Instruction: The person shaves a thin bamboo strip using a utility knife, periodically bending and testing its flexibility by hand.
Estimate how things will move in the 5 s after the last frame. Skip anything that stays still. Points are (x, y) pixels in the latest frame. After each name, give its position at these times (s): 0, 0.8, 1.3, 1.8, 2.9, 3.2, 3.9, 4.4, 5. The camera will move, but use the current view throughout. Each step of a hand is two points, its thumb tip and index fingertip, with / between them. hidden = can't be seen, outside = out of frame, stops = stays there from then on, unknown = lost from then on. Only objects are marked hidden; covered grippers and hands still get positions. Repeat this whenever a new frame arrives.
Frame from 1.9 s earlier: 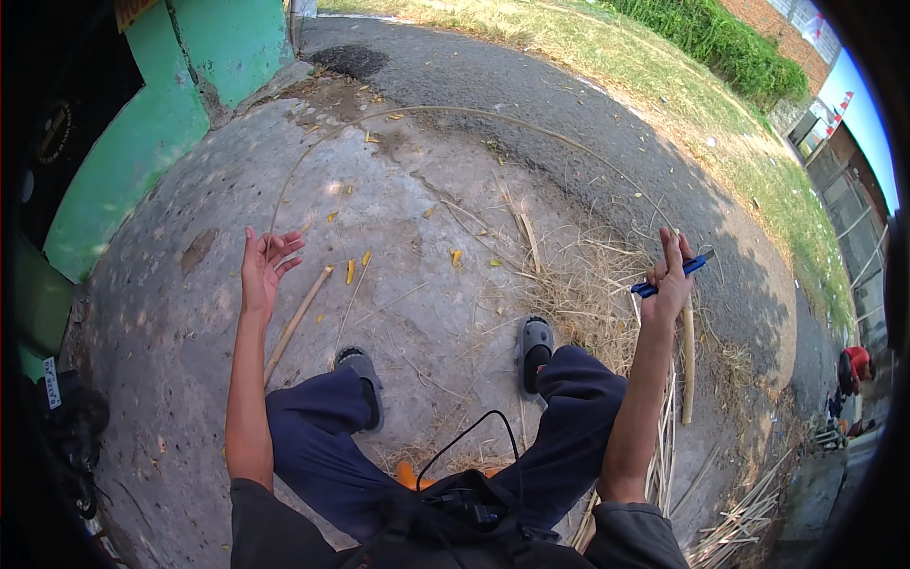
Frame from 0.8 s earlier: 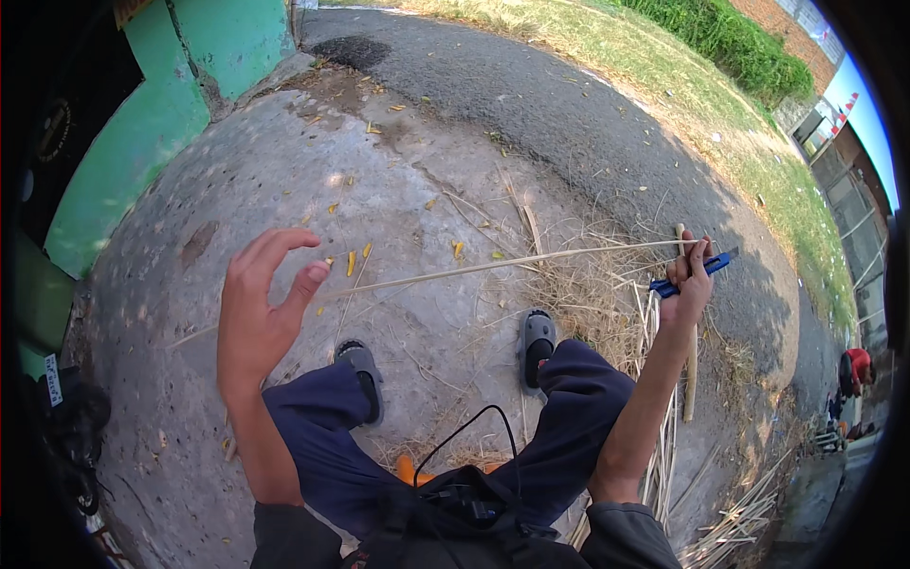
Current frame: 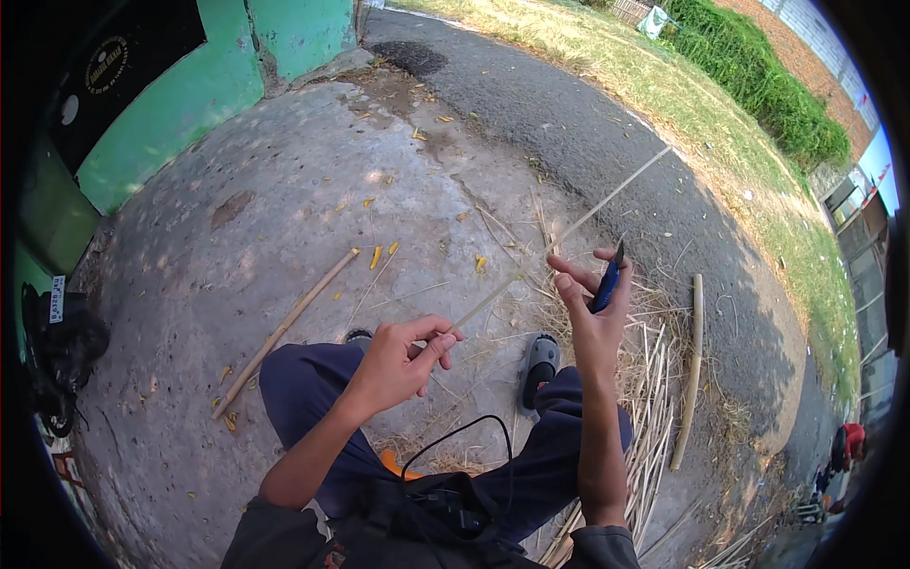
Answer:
thin bamboo strip: (476, 309) (506, 325) (478, 266) (486, 275) (501, 305) (496, 292) (489, 279) (500, 316) (485, 291)
blue utility knife: (609, 280) (606, 277) (480, 314) (482, 315) (550, 279) (568, 277) (494, 310) (580, 259) (490, 317)
left hand: (450, 340)/(458, 342) (472, 364)/(472, 372) (449, 321)/(455, 334) (447, 333)/(453, 342) (468, 352)/(479, 346) (463, 336)/(478, 339) (449, 335)/(459, 336) (459, 357)/(468, 360) (453, 340)/(470, 343)
right hand: (568, 272)/(600, 255) (578, 259)/(599, 256) (471, 320)/(486, 311) (467, 322)/(489, 318) (515, 280)/(516, 279) (539, 273)/(543, 266) (472, 318)/(498, 276) (565, 253)/(592, 237) (471, 325)/(497, 304)

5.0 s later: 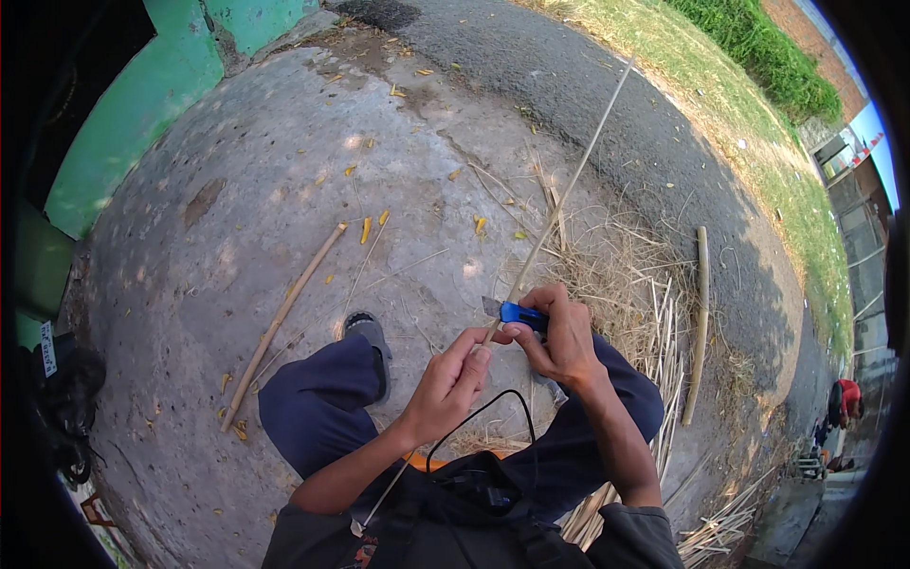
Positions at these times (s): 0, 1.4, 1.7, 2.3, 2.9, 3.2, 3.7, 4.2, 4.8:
thin bamboo strip: (515, 287) (539, 306) (504, 269) (511, 272) (527, 269) (528, 272) (520, 265) (534, 312) (522, 293)
blue utility knife: (522, 316) (606, 268) (515, 317) (506, 321) (546, 309) (541, 309) (502, 323) (626, 233) (566, 258)
left hand: (485, 351)/(502, 349) (494, 361)/(498, 361) (475, 343)/(481, 361) (476, 346)/(477, 360) (479, 353)/(484, 356) (482, 352)/(491, 350) (468, 347)/(472, 345) (484, 374)/(490, 379) (482, 368)/(484, 380)
right hand: (501, 327)/(528, 299) (568, 258)/(563, 266) (505, 325)/(519, 312) (492, 331)/(519, 324) (506, 314)/(510, 298) (501, 311)/(502, 310) (482, 336)/(509, 326) (618, 229)/(607, 245) (550, 260)/(564, 271)

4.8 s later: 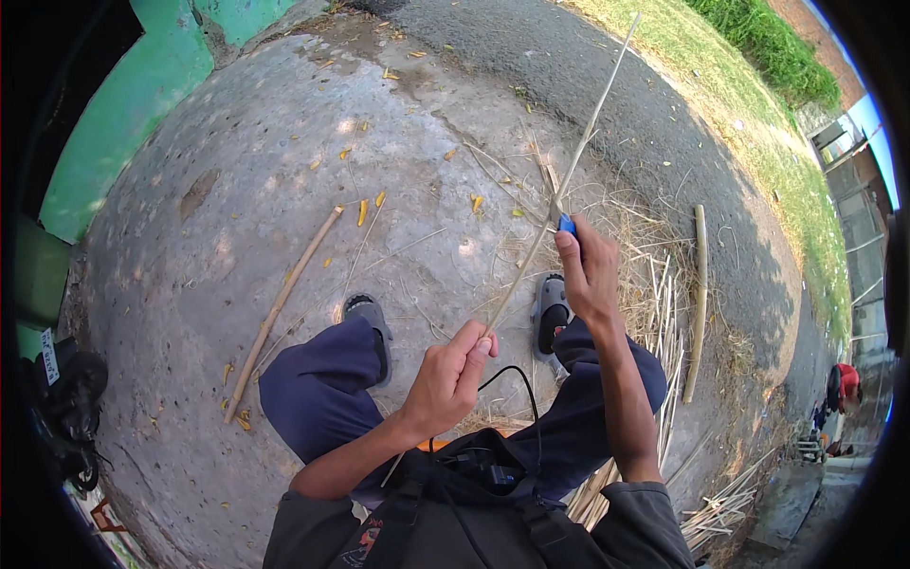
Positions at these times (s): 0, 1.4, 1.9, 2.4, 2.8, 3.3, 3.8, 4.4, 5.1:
thin bamboo strip: (525, 265) (531, 302) (537, 285) (541, 313) (527, 321) (515, 271) (511, 271) (533, 274) (539, 249)
blue utility knife: (567, 230) (676, 226) (619, 238) (657, 234) (657, 228) (619, 245) (590, 237) (589, 243) (517, 302)
left hand: (487, 340)/(489, 353) (488, 365)/(487, 368) (489, 359)/(490, 341) (530, 347)/(522, 356) (506, 345)/(496, 349) (499, 313)/(511, 318) (489, 319)/(496, 318) (489, 324)/(498, 326) (488, 318)/(492, 338)
right hand: (552, 232)/(566, 244) (701, 201)/(671, 196) (590, 219)/(577, 208) (635, 212)/(627, 225) (643, 215)/(646, 222) (581, 251)/(579, 227) (567, 228)/(565, 217) (546, 248)/(552, 262) (501, 314)/(526, 303)

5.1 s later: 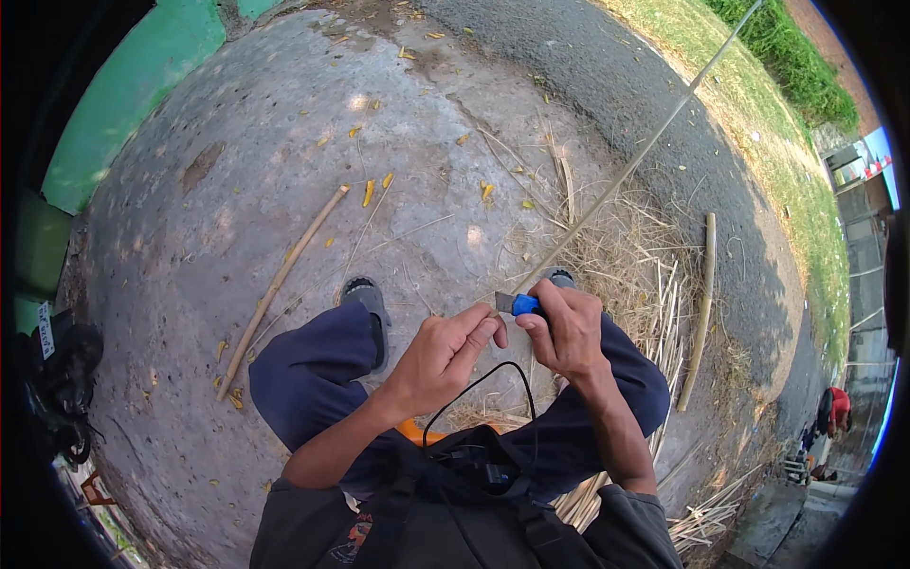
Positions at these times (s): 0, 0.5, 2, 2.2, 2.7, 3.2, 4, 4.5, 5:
thin bamboo strip: (555, 252) (555, 260) (562, 290) (569, 292) (557, 298) (459, 204) (463, 205) (525, 168) (544, 82)
blue utility knife: (526, 304) (536, 303) (701, 250) (703, 241) (700, 246) (739, 265) (719, 268) (749, 296) (721, 284)
left hand: (495, 322)/(497, 342) (493, 330)/(497, 337) (497, 349)/(495, 357) (497, 349)/(496, 353) (501, 344)/(500, 342) (371, 223)/(376, 224) (330, 211)/(312, 197) (281, 193)/(262, 204) (262, 144)/(297, 154)
right hand: (508, 317)/(535, 306) (525, 308)/(549, 302) (726, 227)/(692, 218) (708, 217)/(687, 198) (694, 220)/(664, 231) (716, 260)/(742, 244) (703, 259)/(696, 271) (748, 274)/(736, 288) (732, 257)/(721, 277)

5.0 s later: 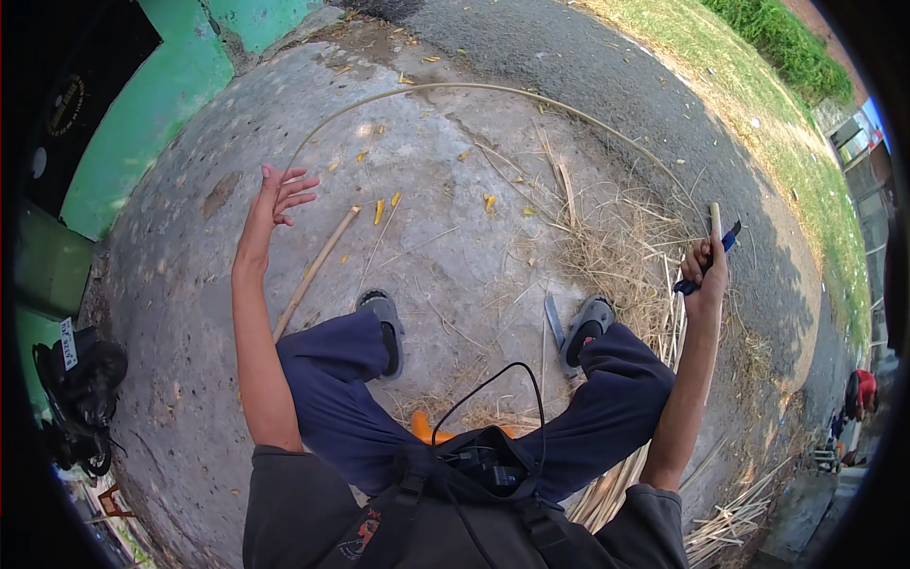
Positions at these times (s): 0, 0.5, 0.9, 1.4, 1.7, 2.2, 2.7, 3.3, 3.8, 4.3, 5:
thin bamboo strip: (498, 88) (486, 76) (487, 77) (494, 81) (478, 184) (443, 240) (465, 380) (520, 308) (527, 288) (537, 284) (530, 265)
blue utility knife: (710, 257) (705, 256) (706, 257) (706, 259) (727, 264) (712, 265) (726, 254) (615, 275) (598, 252) (620, 242) (530, 304)
left hand: (273, 163)/(303, 173) (231, 165)/(286, 159) (232, 166)/(289, 161) (238, 164)/(289, 163) (224, 174)/(235, 168) (445, 279)/(440, 231) (453, 391)/(454, 398) (507, 323)/(513, 328) (500, 321)/(504, 311) (497, 335)/(498, 331) (487, 327)/(491, 323)
right hand: (717, 230)/(709, 251) (712, 229)/(705, 250) (712, 230)/(704, 251) (712, 230)/(705, 251) (715, 241)/(716, 261) (697, 248)/(701, 268) (715, 233)/(718, 217) (570, 261)/(585, 237) (562, 260)/(563, 233) (593, 224)/(593, 207) (515, 317)/(531, 301)

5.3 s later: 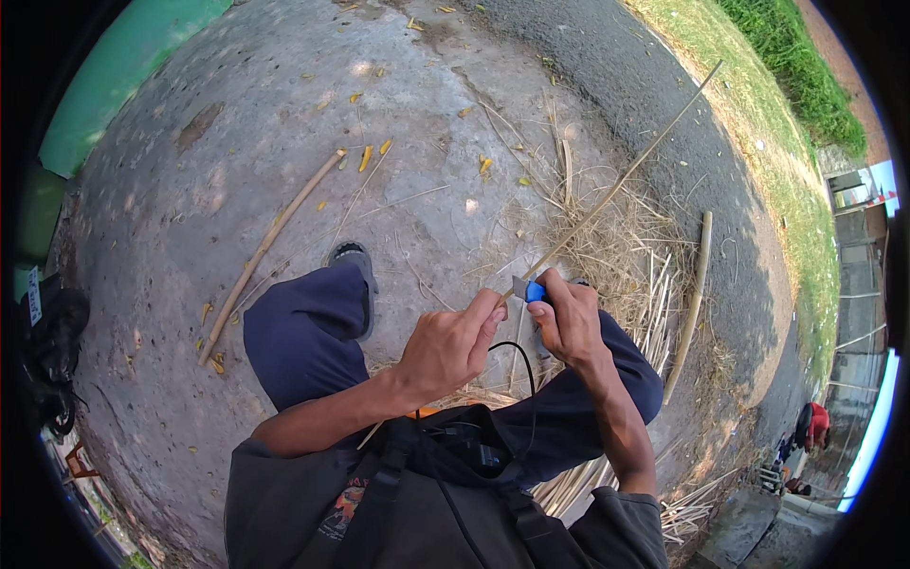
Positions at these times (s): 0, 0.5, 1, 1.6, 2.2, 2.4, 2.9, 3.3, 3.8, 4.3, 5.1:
thin bamboo strip: (549, 253) (550, 253) (573, 284) (543, 243) (544, 248) (553, 270) (557, 287) (549, 254) (546, 258) (546, 265) (523, 259)
blue utility knife: (536, 292) (537, 292) (697, 224) (528, 290) (549, 272) (616, 228) (687, 203) (688, 239) (697, 251) (668, 244) (629, 243)
left hand: (494, 315)/(495, 312) (494, 320)/(489, 319) (498, 351)/(497, 354) (491, 314)/(490, 328) (485, 326)/(480, 324) (490, 340)/(483, 339) (490, 348)/(483, 345) (484, 326)/(478, 325) (484, 326)/(476, 326) (489, 327)/(479, 328) (488, 307)/(489, 326)
right hand: (519, 304)/(538, 292) (514, 303)/(543, 291) (691, 220)/(667, 231) (507, 302)/(535, 294) (527, 280)/(555, 275) (593, 232)/(605, 238) (689, 200)/(673, 222) (672, 219)/(669, 201) (693, 223)/(684, 220) (633, 232)/(633, 233) (614, 247)/(618, 241)

